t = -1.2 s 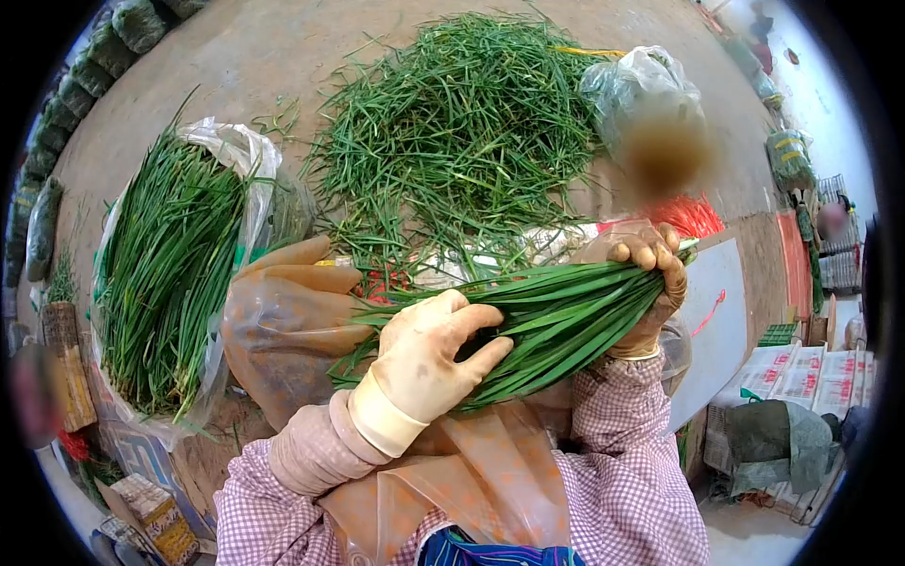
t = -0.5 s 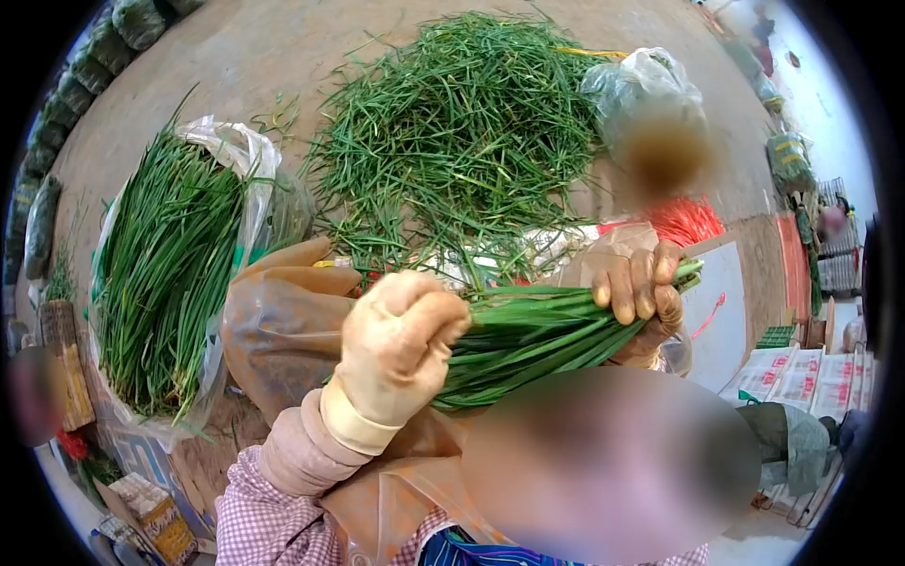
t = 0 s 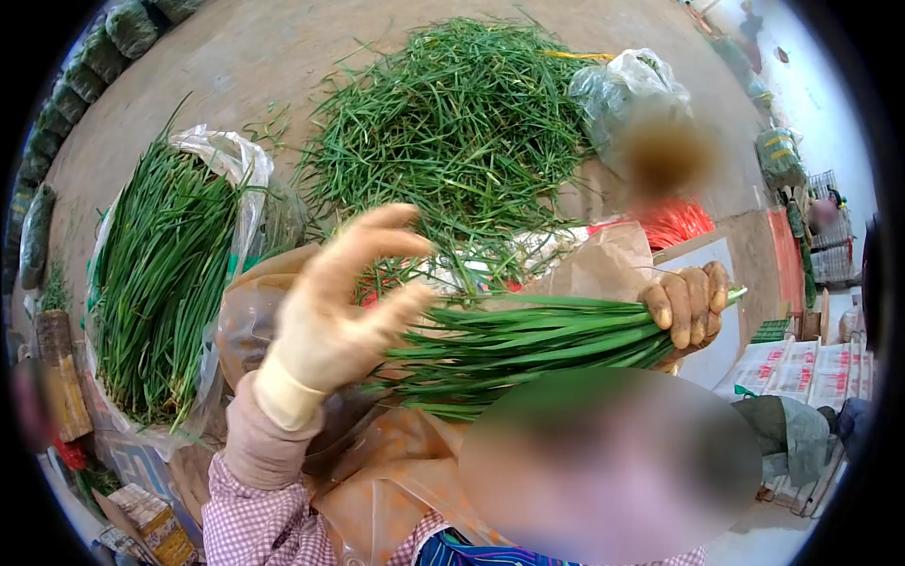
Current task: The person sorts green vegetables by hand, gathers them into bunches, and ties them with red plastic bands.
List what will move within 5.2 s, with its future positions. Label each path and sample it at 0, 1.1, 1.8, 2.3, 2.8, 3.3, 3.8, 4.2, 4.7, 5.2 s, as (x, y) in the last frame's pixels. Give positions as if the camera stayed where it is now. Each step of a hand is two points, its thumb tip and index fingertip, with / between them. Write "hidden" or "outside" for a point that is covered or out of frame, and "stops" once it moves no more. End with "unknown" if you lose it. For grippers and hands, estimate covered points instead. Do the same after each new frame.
bunch of green chives: (559, 340) (820, 350) (694, 303) stops
handful of loose chive trimmings: (377, 256) (377, 256) (377, 256) (377, 256) (377, 256) (377, 256) (361, 257) (398, 107) hidden hidden
left hand: (430, 300)/(425, 250) (387, 282)/(375, 246) (512, 256)/(493, 209) (467, 132)/(438, 94) (192, 127)/(266, 100) (181, 248)/(209, 227) (230, 241)/(237, 195) (248, 169)/(274, 182) (317, 161)/(327, 184) (358, 210)/(364, 220)
right hand: (718, 315)/(720, 307) (833, 310)/(840, 301) (704, 254)/(706, 231) (685, 198)/(605, 148) (476, 175)/(447, 192) (434, 241)/(429, 230) (353, 302)/(339, 293) (423, 91)/(419, 84) (493, 190)/(499, 187) (517, 148)/(512, 156)

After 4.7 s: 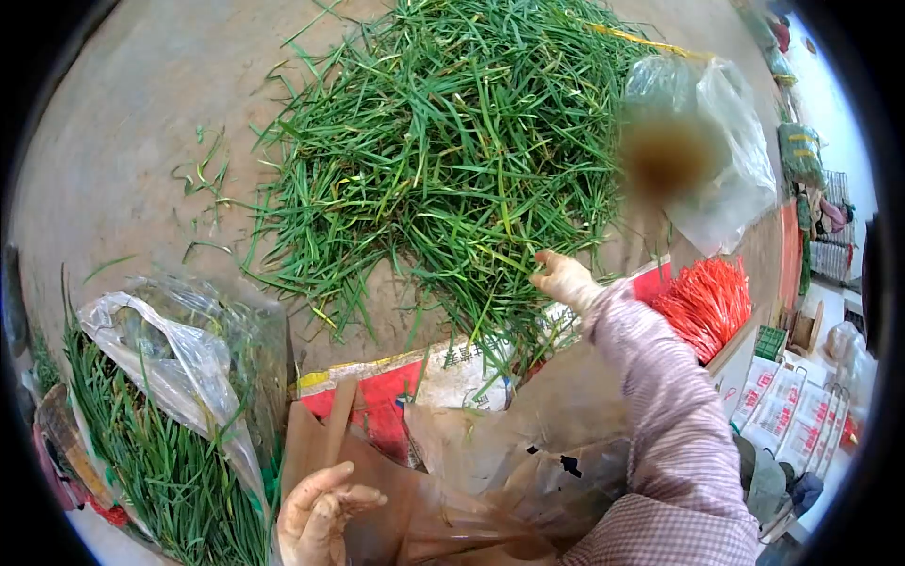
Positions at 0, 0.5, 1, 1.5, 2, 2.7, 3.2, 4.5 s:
left hand: (335, 504)/(343, 468) (396, 486)/(397, 465) outside unknown
right hand: (533, 278)/(538, 263) (590, 283)/(581, 292) (636, 492)/(625, 473) outside unknown

